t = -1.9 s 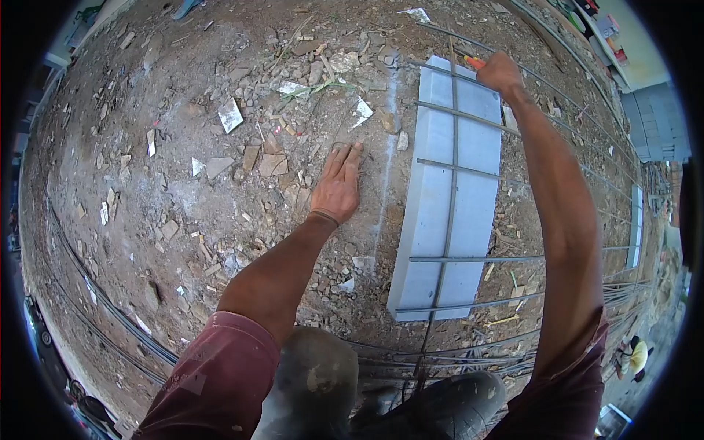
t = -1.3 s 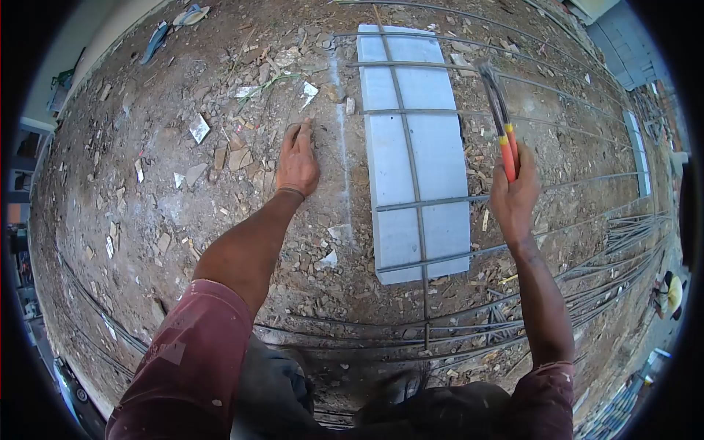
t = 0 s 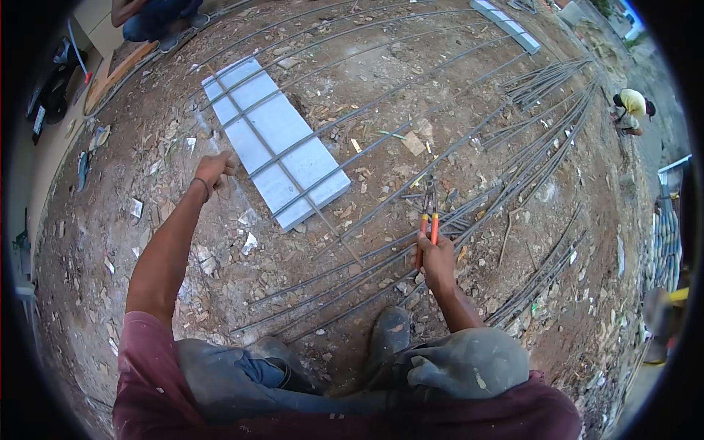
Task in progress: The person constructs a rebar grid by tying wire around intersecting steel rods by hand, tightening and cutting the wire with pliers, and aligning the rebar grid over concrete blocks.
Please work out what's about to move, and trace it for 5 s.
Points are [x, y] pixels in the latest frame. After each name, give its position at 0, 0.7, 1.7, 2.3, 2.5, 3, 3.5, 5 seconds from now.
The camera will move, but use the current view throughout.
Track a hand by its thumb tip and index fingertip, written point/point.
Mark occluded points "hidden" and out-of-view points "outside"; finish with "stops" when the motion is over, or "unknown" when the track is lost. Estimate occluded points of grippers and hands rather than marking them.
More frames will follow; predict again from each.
orange-handled pliers: [429, 218] [444, 232] [438, 234] [430, 231] [431, 231] [432, 231] [428, 234] [423, 232]
left hand: [229, 147]/[231, 164] [261, 168]/[250, 178] [247, 160]/[236, 175] [287, 209]/[283, 202] [288, 210]/[284, 204] [245, 167]/[237, 163] [236, 156]/[230, 162] [201, 105]/[205, 108]

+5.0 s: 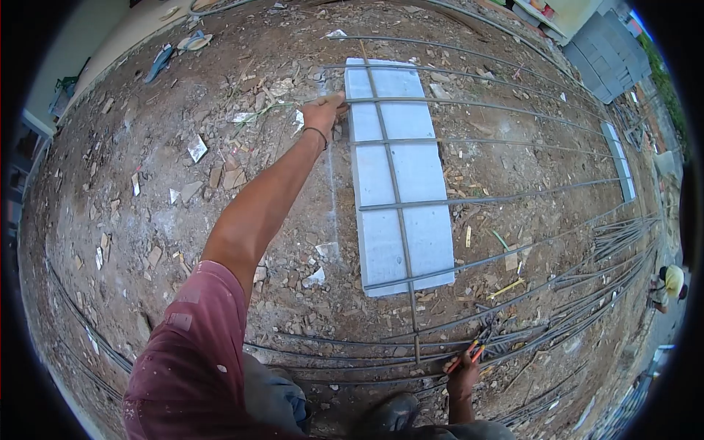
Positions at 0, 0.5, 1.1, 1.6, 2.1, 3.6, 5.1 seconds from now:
orange-handled pliers: [475, 348] [474, 348] [476, 347] [478, 347] [478, 348] [479, 352] [432, 379]
long steel rebar rod: [561, 277] [561, 277] [561, 277] [561, 277] [561, 277] [561, 277] [546, 286]
left hand: [343, 90]/[344, 95] [327, 65]/[328, 69] [345, 100]/[343, 104] [362, 143]/[357, 140] [358, 144]/[352, 138] [339, 325]/[350, 316] [405, 340]/[419, 327]
right hand: [468, 349]/[464, 352] [468, 350]/[462, 354] [469, 348]/[462, 352] [470, 350]/[463, 351] [468, 350]/[462, 352] [474, 352]/[465, 354] [446, 400]/[423, 387]

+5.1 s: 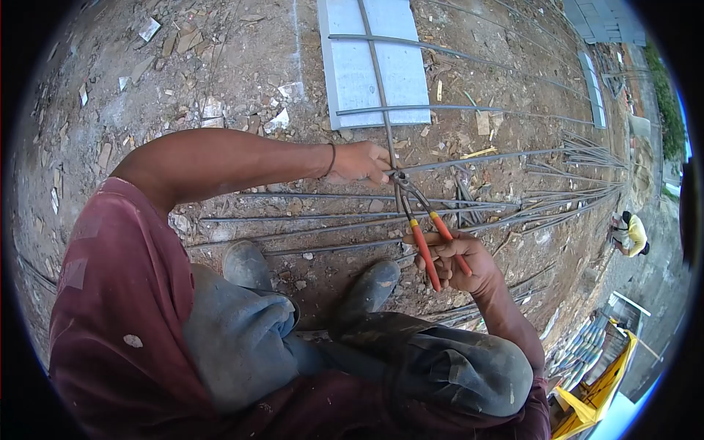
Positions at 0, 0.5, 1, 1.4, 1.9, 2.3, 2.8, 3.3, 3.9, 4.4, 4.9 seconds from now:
orange-handled pliers: [424, 220] [429, 217] [452, 193] [460, 189] [422, 225] [405, 254] [435, 188] [423, 216] [438, 226] [432, 228] [432, 228]
short steel rebar rod: [371, 44] [371, 44] [371, 44] [371, 44] [371, 44] [371, 44] [371, 44] [371, 44] [371, 44] [368, 35] [353, 35]
left hand: [385, 179]/[398, 169] [385, 180]/[398, 170] [385, 181]/[398, 171] [385, 181]/[398, 170] [384, 178]/[398, 168] [384, 180]/[400, 169] [386, 157]/[394, 162] [391, 154]/[400, 161] [321, 177]/[326, 168] [372, 180]/[366, 176] [367, 174]/[352, 167]
right hand: [444, 244]/[413, 233] [431, 244]/[432, 243] [478, 201]/[476, 186] [484, 189]/[473, 174] [424, 235]/[426, 226] [416, 280]/[402, 288] [442, 211]/[435, 214] [431, 245]/[423, 214] [439, 230]/[456, 211] [393, 189]/[383, 195] [357, 197]/[357, 202]

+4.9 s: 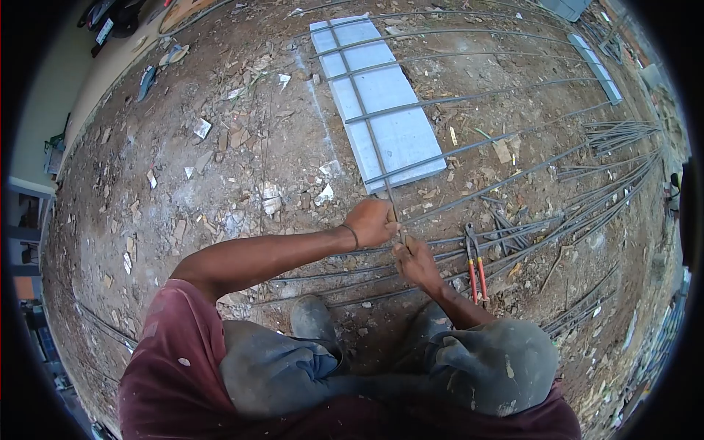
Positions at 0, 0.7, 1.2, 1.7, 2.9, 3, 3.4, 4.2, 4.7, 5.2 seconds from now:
short steel rebar rod: [364, 112] [331, 118] [316, 115] [312, 111] [258, 154] [299, 120] [374, 114] [384, 108] stops
left hand: [398, 223]/[386, 219] [345, 196]/[347, 203] [318, 184]/[316, 204] [318, 185]/[309, 214] [347, 222]/[360, 239] [386, 208]/[397, 223] [412, 198]/[411, 203] [408, 221]/[409, 211] [424, 227]/[428, 229] [436, 206]/[428, 219]
right hand: [397, 245]/[399, 249] [314, 248]/[322, 252] [290, 257]/[297, 252] [291, 271]/[296, 270] [370, 264]/[369, 252] [401, 253]/[402, 246] [420, 226]/[420, 227] [435, 219]/[435, 223] [435, 235]/[436, 226] [435, 236]/[437, 228]

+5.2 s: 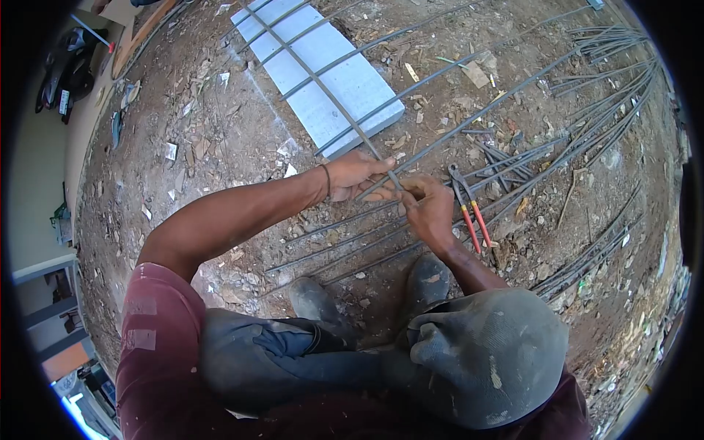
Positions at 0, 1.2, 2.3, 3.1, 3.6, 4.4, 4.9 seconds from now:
short steel rebar rod: [313, 76] [311, 78] [329, 71] [354, 83] [350, 83] [319, 82] [309, 77]
long steel rebar rod: [517, 88] [498, 120] [500, 101] [468, 106] [458, 120] [509, 99] [522, 94]
thin piece of tie wire: [403, 189] [247, 167] [516, 193] [520, 227] [500, 210] [425, 208] [408, 200]
left hand: [394, 158]/[392, 174] [399, 173]/[390, 185] [400, 170]/[396, 183] stops
right hand: [402, 192]/[402, 182] [264, 163]/[266, 157] [518, 197]/[521, 192] [522, 231]/[523, 227] [500, 214]/[504, 208] [427, 210]/[429, 203] [407, 197]/[405, 200]

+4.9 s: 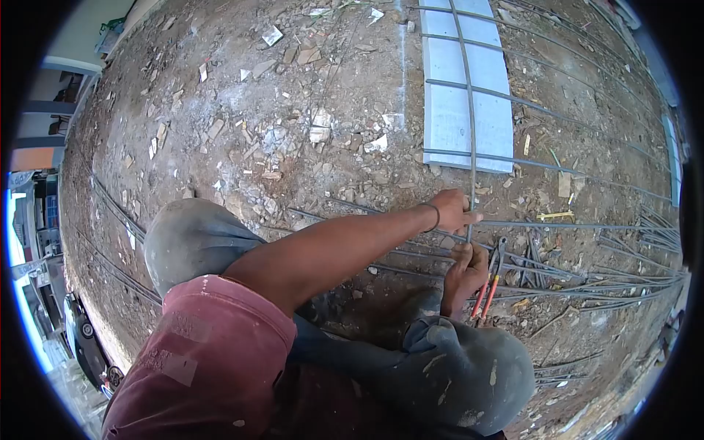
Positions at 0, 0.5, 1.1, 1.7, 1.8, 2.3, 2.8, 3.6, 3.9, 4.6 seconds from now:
short steel rebar rod: [470, 88] [470, 86] [474, 87] [479, 80] [475, 79] [471, 82] [480, 91] [491, 110] stops
long steel rebar rod: [583, 227] [593, 223] [596, 225] [617, 244] [614, 240] [616, 239] [598, 235] [575, 232] [579, 230] [583, 231]
thin piece of tie wire: [468, 245] [439, 173] [369, 165] [534, 260] [525, 270] [533, 271] [528, 271] [471, 243] [464, 245] [484, 248]
left hand: [480, 215]/[458, 223] [476, 220]/[469, 213] [471, 224]/[470, 217] [487, 223]/[466, 231] [481, 221]/[462, 227] [479, 214]/[461, 221] [481, 220]/[462, 225] [486, 217]/[472, 226] [484, 218]/[462, 221] [488, 219]/[467, 219]
right hand: [469, 243]/[465, 243] [443, 173]/[440, 164] [377, 172]/[379, 170] [536, 266]/[539, 247] [533, 276]/[532, 264] [535, 268]/[530, 268] [533, 270]/[530, 269] [476, 244]/[478, 240] [469, 250]/[475, 243] [486, 260]/[492, 248]

